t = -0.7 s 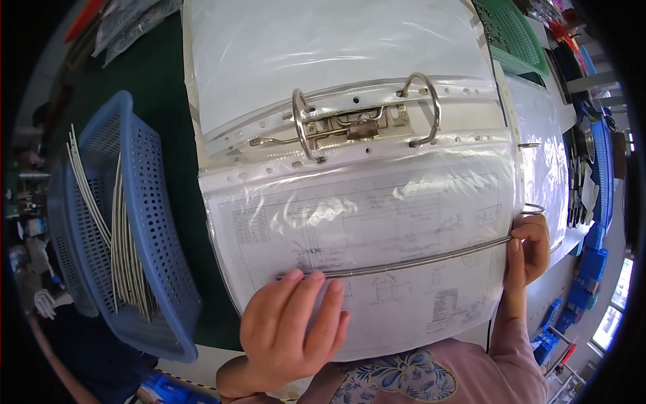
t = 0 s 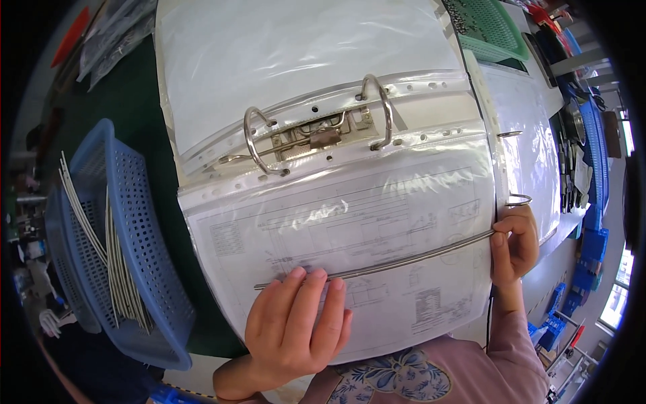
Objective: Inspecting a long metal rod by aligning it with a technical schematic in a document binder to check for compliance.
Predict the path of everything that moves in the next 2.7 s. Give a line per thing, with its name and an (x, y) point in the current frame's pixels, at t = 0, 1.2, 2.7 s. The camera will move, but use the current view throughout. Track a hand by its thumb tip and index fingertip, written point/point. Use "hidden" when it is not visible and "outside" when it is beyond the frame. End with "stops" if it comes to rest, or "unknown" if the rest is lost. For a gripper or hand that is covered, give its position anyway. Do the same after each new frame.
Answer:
long thin metal rod: (382, 268) (389, 267) (373, 294)
left hand: (339, 311)/(338, 282) (351, 316)/(340, 283) (326, 321)/(326, 292)
right hand: (495, 234)/(500, 225) (491, 238)/(498, 233) (474, 281)/(489, 277)

